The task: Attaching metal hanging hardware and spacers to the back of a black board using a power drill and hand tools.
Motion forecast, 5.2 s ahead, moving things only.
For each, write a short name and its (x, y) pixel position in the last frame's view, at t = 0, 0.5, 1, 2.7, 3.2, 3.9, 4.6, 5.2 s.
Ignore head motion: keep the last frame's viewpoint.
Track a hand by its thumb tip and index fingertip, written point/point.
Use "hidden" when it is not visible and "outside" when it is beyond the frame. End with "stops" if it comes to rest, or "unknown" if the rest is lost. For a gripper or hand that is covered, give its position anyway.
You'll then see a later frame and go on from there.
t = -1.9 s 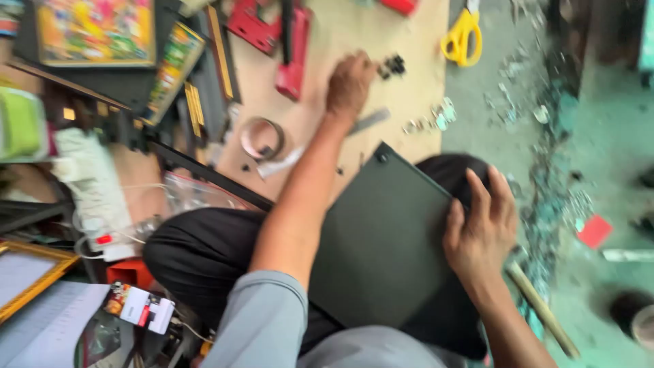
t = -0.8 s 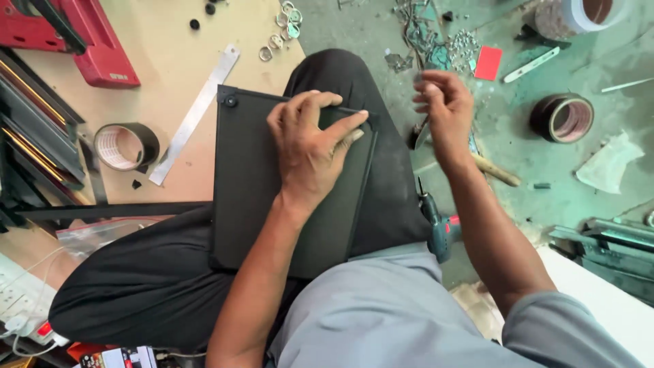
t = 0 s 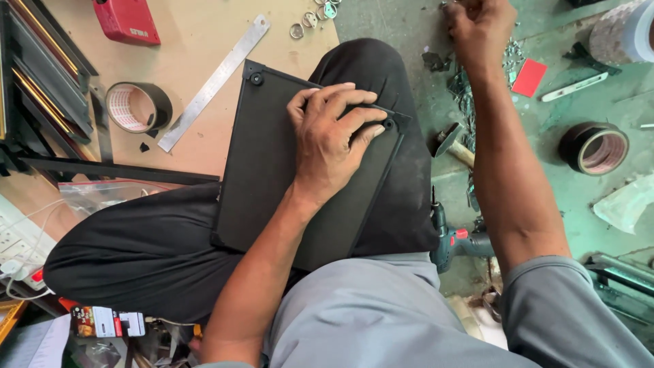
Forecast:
right hand: (460, 3)/(460, 6) (445, 11)/(448, 6) (521, 23)/(523, 21) outside (456, 84)/(456, 83) (398, 127)/(399, 127) (400, 127)/(396, 120) (415, 126)/(409, 114)

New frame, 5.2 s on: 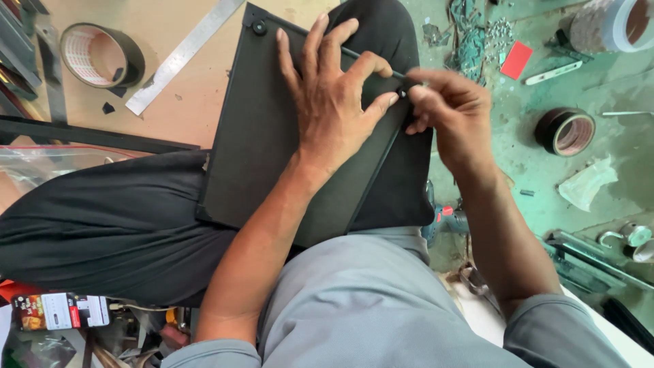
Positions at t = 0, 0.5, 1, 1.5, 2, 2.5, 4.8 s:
wooden-handled hammer: hidden (459, 138) (477, 122) (452, 117) (450, 153) (463, 161) (463, 161)
left hand: (392, 97)/(381, 75) (392, 97)/(382, 73) (389, 112)/(378, 70) (387, 118)/(383, 81) (388, 122)/(401, 87) (399, 109)/(405, 95) (398, 81)/(408, 52)
right hand: (424, 91)/(418, 76) (471, 158)/(475, 134) (485, 137)/(481, 115) (498, 136)/(494, 113) (468, 190)/(468, 165) (461, 243)/(455, 202) unknown

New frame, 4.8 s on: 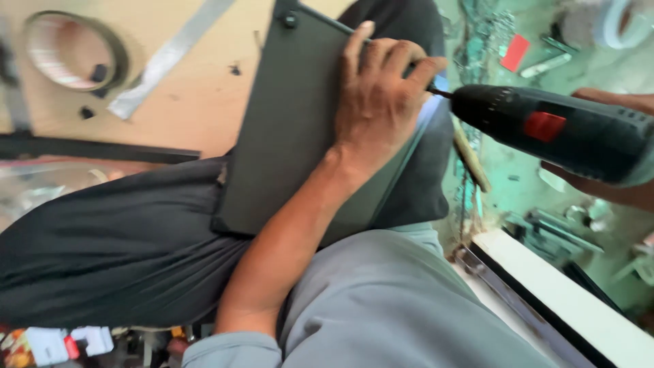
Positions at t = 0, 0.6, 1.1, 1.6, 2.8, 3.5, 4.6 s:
black rectangular framed board: (327, 128) (318, 109) (319, 97) (334, 150) (314, 135) (324, 148) (345, 142)
cordless power drill: hidden (484, 167) (464, 176) stops
roll of black tape: (77, 52) (77, 52) (77, 52) (58, 25) hidden outside outside
steel ruler: (176, 51) (176, 51) (176, 51) (176, 51) (176, 51) outside (502, 64)
left hand: (425, 87)/(442, 60) (435, 73)/(430, 13) (187, 19)/(163, 21) (127, 48)/(71, 16) unknown

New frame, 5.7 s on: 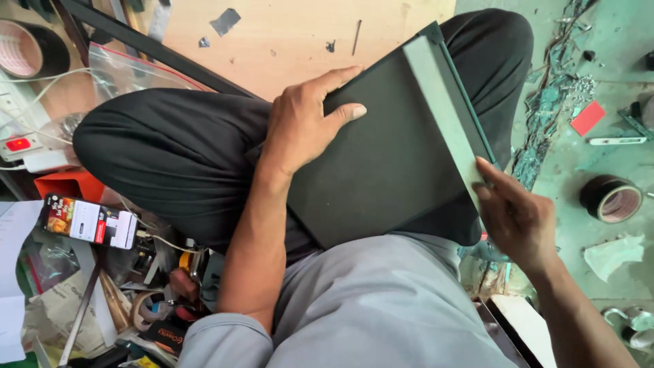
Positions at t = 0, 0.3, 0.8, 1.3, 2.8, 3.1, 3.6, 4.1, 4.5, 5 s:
black rectangular framed board: (376, 143) (367, 141) (379, 139) (377, 137) (380, 130) (379, 130) (377, 131) (377, 132) (376, 131) (382, 134)
steel ruler: (448, 123) (440, 115) (456, 133) (454, 126) (458, 108) (459, 95) (461, 95) (461, 92) (461, 88) (467, 93)
left hand: (362, 110)/(357, 66) (394, 73)/(386, 33) (414, 58)/(393, 50) (423, 66)/(405, 44) (443, 102)/(422, 16) (447, 98)/(431, 24) (448, 95)/(432, 28) (445, 96)/(430, 31) (446, 93)/(436, 29) (453, 93)/(436, 27)
right hand: (484, 190)/(484, 163) (472, 176)/(472, 151) (494, 200)/(510, 169) (494, 195)/(504, 171) (514, 26)/(519, 33) (482, 129)/(488, 125) (477, 126)/(483, 128) (478, 123)/(483, 124) (473, 119)/(482, 119) (487, 116)/(494, 115)

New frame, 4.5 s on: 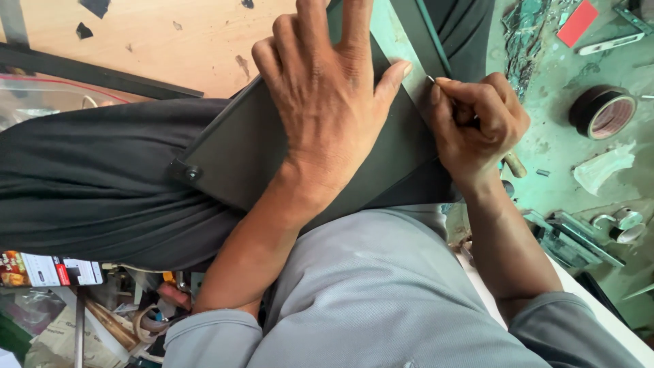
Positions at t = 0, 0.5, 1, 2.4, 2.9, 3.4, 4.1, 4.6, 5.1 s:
black rectangular framed board: (322, 112) (328, 116) (329, 118) (338, 113) (338, 113) (338, 113) (338, 113) (332, 99) (327, 98)
steel ruler: (409, 66) (423, 78) (426, 86) outside outside stops
metal ring hanger: hidden hidden hidden outside outside (324, 151) (422, 168) (459, 56) (449, 52)
small silver screw: (431, 79) (441, 77) (432, 84) hidden hidden (350, 133) (437, 139) (458, 86) (476, 41)
left hand: (395, 63)/outside (404, 63)/outside (400, 71)/outside outside outside (317, 154)/(327, 143) (401, 155)/(401, 151) (434, 37)/(440, 28) (434, 49)/(439, 29)
right hand: (438, 84)/(448, 85) (455, 79)/(462, 81) (436, 86)/(444, 101) outside outside (333, 162)/(334, 140) (421, 165)/(427, 153) (459, 57)/(467, 62) (447, 51)/(457, 54)

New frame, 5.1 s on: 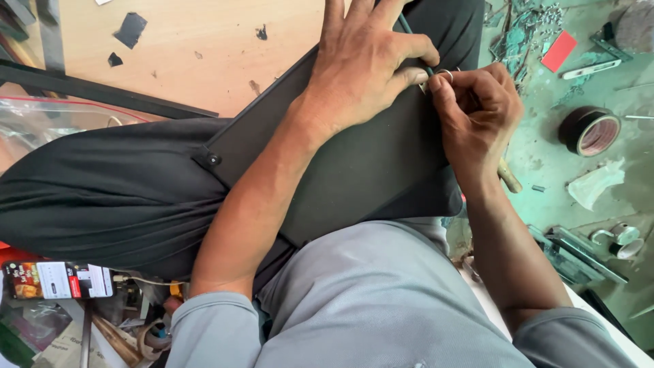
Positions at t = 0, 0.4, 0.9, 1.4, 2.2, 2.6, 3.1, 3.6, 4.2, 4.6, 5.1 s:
black rectangular framed board: (332, 121) (332, 121) (332, 119) (332, 120) (331, 123) (331, 124) (328, 126) (323, 126) (330, 122) (322, 130) (325, 127)
wooden-handled hammer: (508, 176) (508, 176) (508, 176) (508, 176) (508, 176) (508, 176) (477, 141) (524, 134) (600, 132) (477, 133) hidden
metal ring hanger: (436, 79) (436, 78) (433, 79) (432, 81) (439, 76) (443, 78) (445, 76) (437, 81) (450, 84) (438, 89) (432, 95)
small silver screw: (459, 70) (461, 67) (516, 102) (435, 87) hidden hidden hidden hidden hidden (441, 114) (441, 114)
left hand: (423, 76)/(426, 61) (422, 78)/(425, 61) (421, 80)/(433, 78) (422, 78)/(432, 75) (419, 82)/(422, 87) (429, 91)/(428, 92) (436, 95)/(438, 96) (421, 98)/(432, 101) (424, 101)/(438, 101) (416, 98)/(432, 91) (416, 95)/(437, 85)
right hand: (435, 78)/(444, 81) (445, 80)/(451, 75) (487, 103)/(478, 86) (458, 87)/(462, 75) (436, 97)/(442, 73) (449, 105)/(460, 78) (476, 154)/(485, 132) (546, 152)/(554, 127) (552, 153)/(566, 124) (478, 139)/(493, 122) (436, 122)/(450, 103)

